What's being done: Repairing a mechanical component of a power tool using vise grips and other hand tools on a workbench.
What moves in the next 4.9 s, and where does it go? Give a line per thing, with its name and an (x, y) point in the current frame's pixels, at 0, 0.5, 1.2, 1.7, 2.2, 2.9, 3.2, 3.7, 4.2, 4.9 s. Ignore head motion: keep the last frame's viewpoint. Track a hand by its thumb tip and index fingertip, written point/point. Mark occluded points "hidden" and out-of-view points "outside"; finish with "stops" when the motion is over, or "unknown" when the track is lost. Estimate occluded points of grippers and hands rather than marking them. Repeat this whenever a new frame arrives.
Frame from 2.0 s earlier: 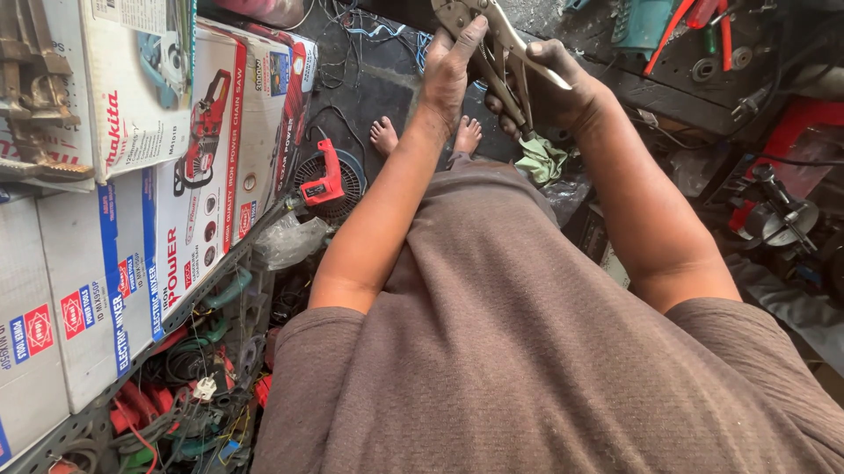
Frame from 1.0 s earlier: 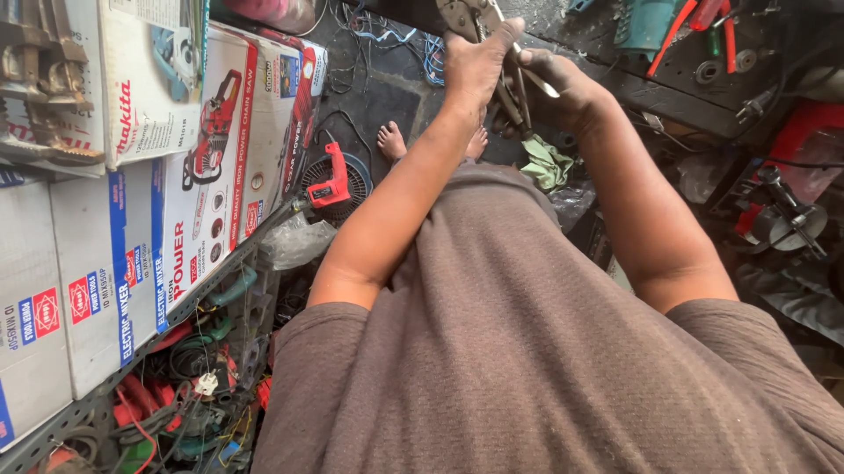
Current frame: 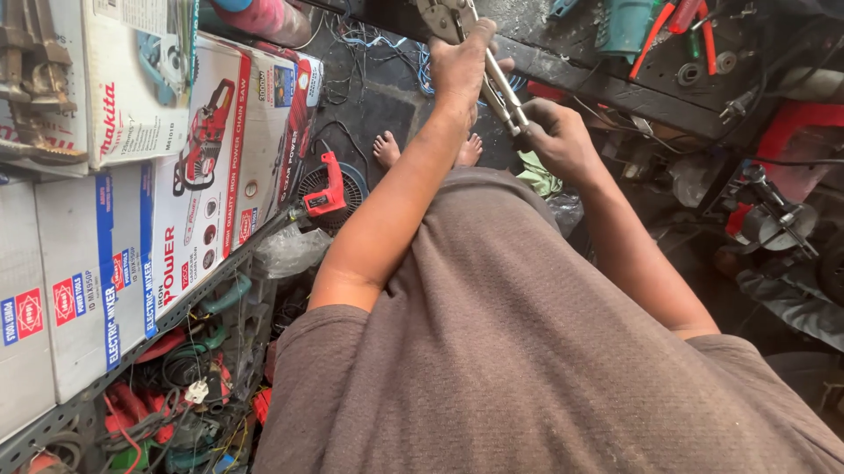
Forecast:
silver vise-grip locking pliers: (480, 55) (476, 55) (459, 55) (456, 57) stops
left hand: (491, 23)/(476, 31) (487, 21)/(462, 29) (471, 27)/(449, 45) (458, 25)/(434, 36) (459, 24)/(440, 33) (456, 24)/(440, 32) (458, 20)/(444, 30) (459, 19)/(442, 29) (455, 18)/(435, 29) (461, 22)/(448, 40)
right hand: (521, 124)/(516, 123) (504, 121)/(510, 105) (486, 146)/(495, 140) (486, 139)/(498, 136) (490, 152)/(494, 138) (493, 66)/(442, 93) (490, 71)/(445, 100) (488, 67)/(451, 95) (484, 68)/(445, 88) (463, 77)/(445, 100)

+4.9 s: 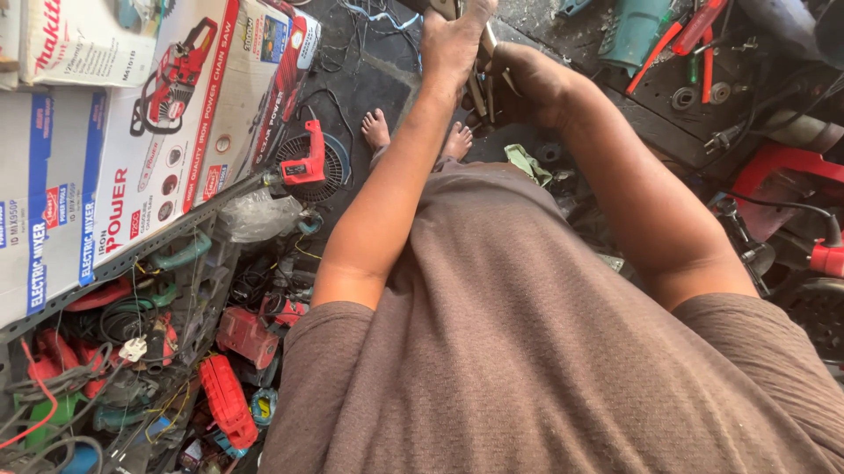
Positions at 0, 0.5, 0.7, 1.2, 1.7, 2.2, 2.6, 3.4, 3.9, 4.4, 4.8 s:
left hand: outside/(470, 16) (491, 0)/(464, 13) (489, 3)/(463, 8) (498, 18)/(462, 16) (481, 14)/(459, 11) (480, 21)/(457, 13) (482, 15)/(464, 4) (487, 1)/(476, 15) (485, 14)/(473, 17) (484, 8)/(477, 18) (487, 5)/(477, 18)
right hand: (487, 57)/(464, 80) (486, 69)/(457, 87) (484, 66)/(458, 85) (508, 65)/(483, 62) (471, 95)/(456, 107) (497, 84)/(475, 53) (489, 61)/(462, 86) (484, 56)/(464, 77) (489, 62)/(464, 64) (481, 69)/(471, 89) (481, 57)/(462, 53)

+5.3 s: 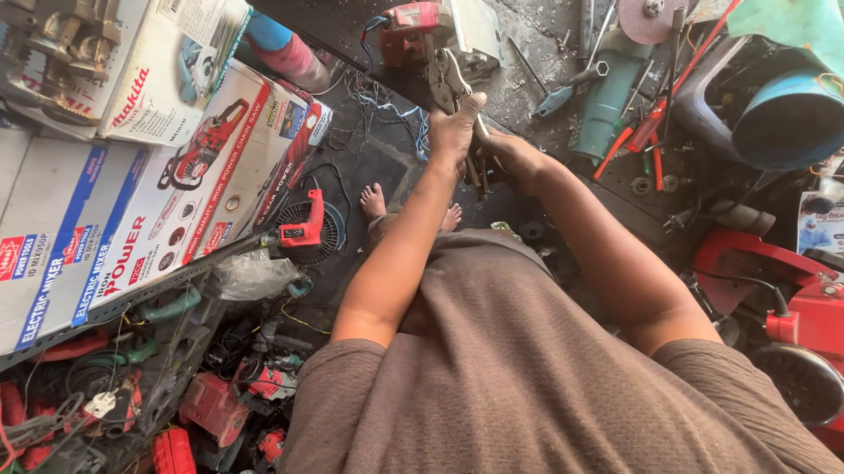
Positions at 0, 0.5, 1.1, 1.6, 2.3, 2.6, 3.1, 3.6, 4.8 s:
right hand: (478, 131)/(462, 125) (477, 137)/(461, 133) (480, 148)/(465, 128) (492, 196)/(479, 198) (479, 199)/(482, 201) (486, 195)/(477, 202) (483, 191)/(474, 205) (480, 193)/(478, 209) (476, 193)/(471, 207)

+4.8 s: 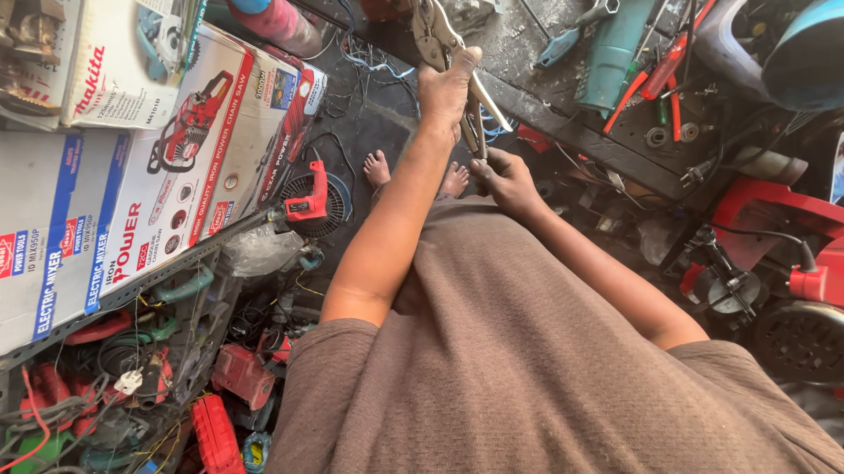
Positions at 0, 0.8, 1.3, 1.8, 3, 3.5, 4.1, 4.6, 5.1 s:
right hand: (477, 159)/(473, 173) (473, 159)/(470, 176) (493, 105)/(453, 125) (483, 100)/(450, 124) (479, 100)/(455, 124) (478, 100)/(454, 125) (467, 115)/(450, 131) (461, 100)/(448, 124) (456, 101)/(453, 126)

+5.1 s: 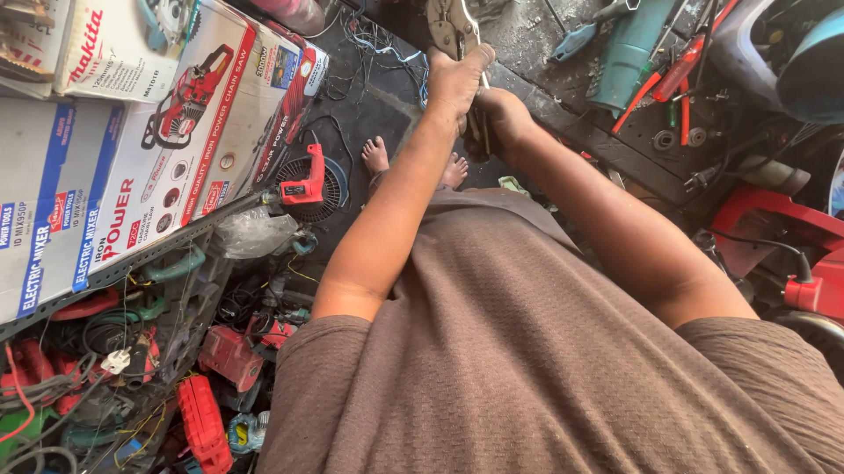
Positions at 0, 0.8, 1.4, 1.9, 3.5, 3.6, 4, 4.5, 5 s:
silver vise-grip locking pliers: (472, 66) (466, 62) (458, 72) (460, 71) (468, 88) (469, 90) (470, 83) stops
left hand: (488, 46)/(460, 43) (486, 46)/(458, 41) (475, 63)/(455, 51) (490, 53)/(441, 47) unknown
right hand: (465, 90)/(461, 116) (467, 112)/(469, 105) (482, 130)/(455, 110) (476, 112)/(450, 127) (482, 92)/(448, 110) stops

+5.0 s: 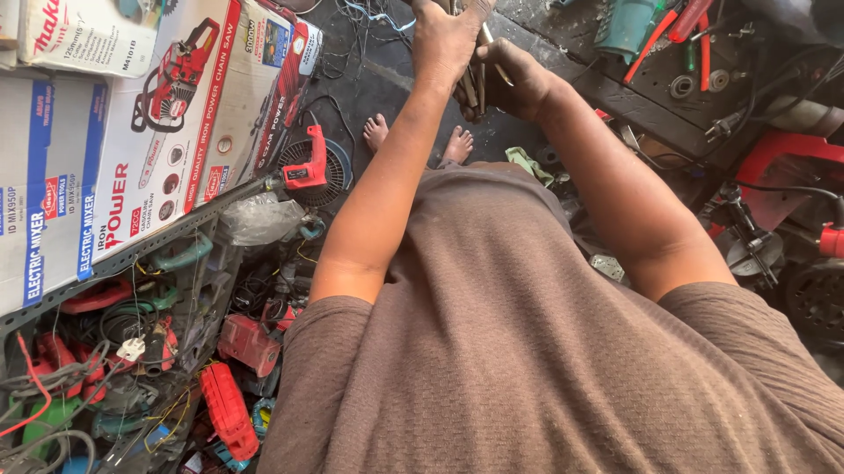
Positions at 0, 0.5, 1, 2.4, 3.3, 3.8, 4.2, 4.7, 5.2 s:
silver vise-grip locking pliers: (475, 42) (467, 33) (502, 22) (468, 16) outside outside outside outside outside
right hand: (484, 49)/(454, 80) (484, 59)/(449, 69) (513, 90)/(482, 70) (494, 82)/(480, 100) (529, 73)/(509, 94) (521, 72)/(507, 94) (520, 74)/(508, 95) (497, 92)/(511, 96) (491, 68)/(484, 38)

